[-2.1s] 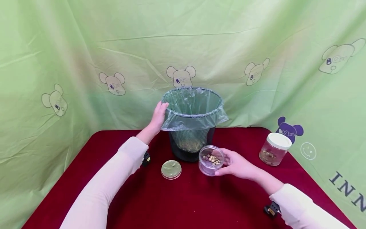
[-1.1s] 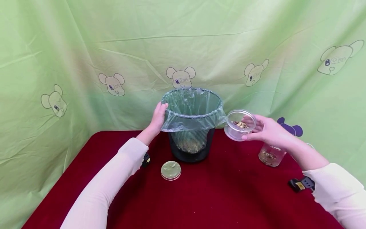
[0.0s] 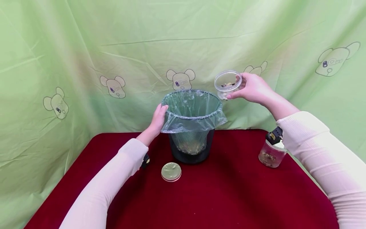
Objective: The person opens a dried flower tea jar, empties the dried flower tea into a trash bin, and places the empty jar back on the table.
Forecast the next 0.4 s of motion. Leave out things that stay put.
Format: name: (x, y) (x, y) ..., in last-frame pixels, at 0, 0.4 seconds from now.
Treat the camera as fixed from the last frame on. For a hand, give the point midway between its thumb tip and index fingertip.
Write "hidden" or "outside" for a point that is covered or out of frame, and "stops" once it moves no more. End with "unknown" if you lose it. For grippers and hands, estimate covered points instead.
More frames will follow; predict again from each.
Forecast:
short clear plastic jar: (229, 85) (221, 78)
right hand: (235, 90) (228, 83)

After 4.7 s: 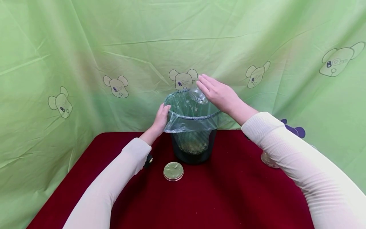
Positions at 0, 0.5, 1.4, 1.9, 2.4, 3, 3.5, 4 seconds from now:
short clear plastic jar: (200, 94) (199, 94) (199, 90) (200, 88) (198, 90) (199, 92) (201, 89) (208, 85)
right hand: (209, 84) (205, 87) (199, 90) (198, 92) (196, 95) (198, 96) (200, 94) (210, 80)

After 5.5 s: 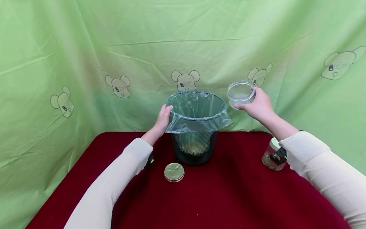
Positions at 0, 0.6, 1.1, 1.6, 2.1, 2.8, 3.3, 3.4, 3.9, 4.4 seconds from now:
short clear plastic jar: (241, 95) (243, 111) (241, 126) (238, 139) (233, 150) (228, 157) (227, 159) stops
right hand: (247, 97) (248, 114) (247, 128) (244, 142) (240, 154) (236, 161) (234, 163) (234, 163) (234, 163) (239, 149)

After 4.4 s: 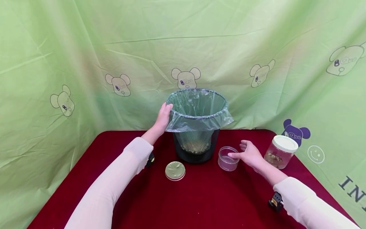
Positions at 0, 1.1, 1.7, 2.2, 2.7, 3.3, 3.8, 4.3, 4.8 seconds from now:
tall clear jar with white lid: (281, 152) (281, 152) (281, 152) (280, 153) (281, 152) (281, 152) (281, 152) (279, 155) (272, 158)
white screw lid: (285, 143) (285, 143) (285, 143) (285, 143) (286, 144) (285, 144) (285, 144) (282, 147) (275, 150)
right hand: (240, 148) (288, 120) unknown

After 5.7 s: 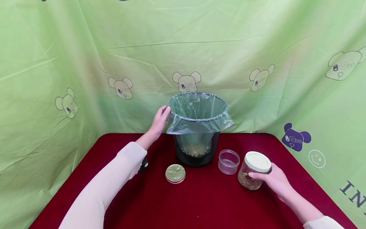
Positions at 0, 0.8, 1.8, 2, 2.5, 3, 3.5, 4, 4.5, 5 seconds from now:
tall clear jar with white lid: (254, 170) (234, 177) (203, 177) (199, 178) (193, 178) stops
white screw lid: (257, 162) (237, 167) (204, 167) (200, 169) (193, 169) stops
left hand: (171, 106) (166, 125) (185, 161) (191, 166) (194, 169) stops
right hand: (260, 168) (240, 175) (208, 176) (203, 176) (196, 176) stops

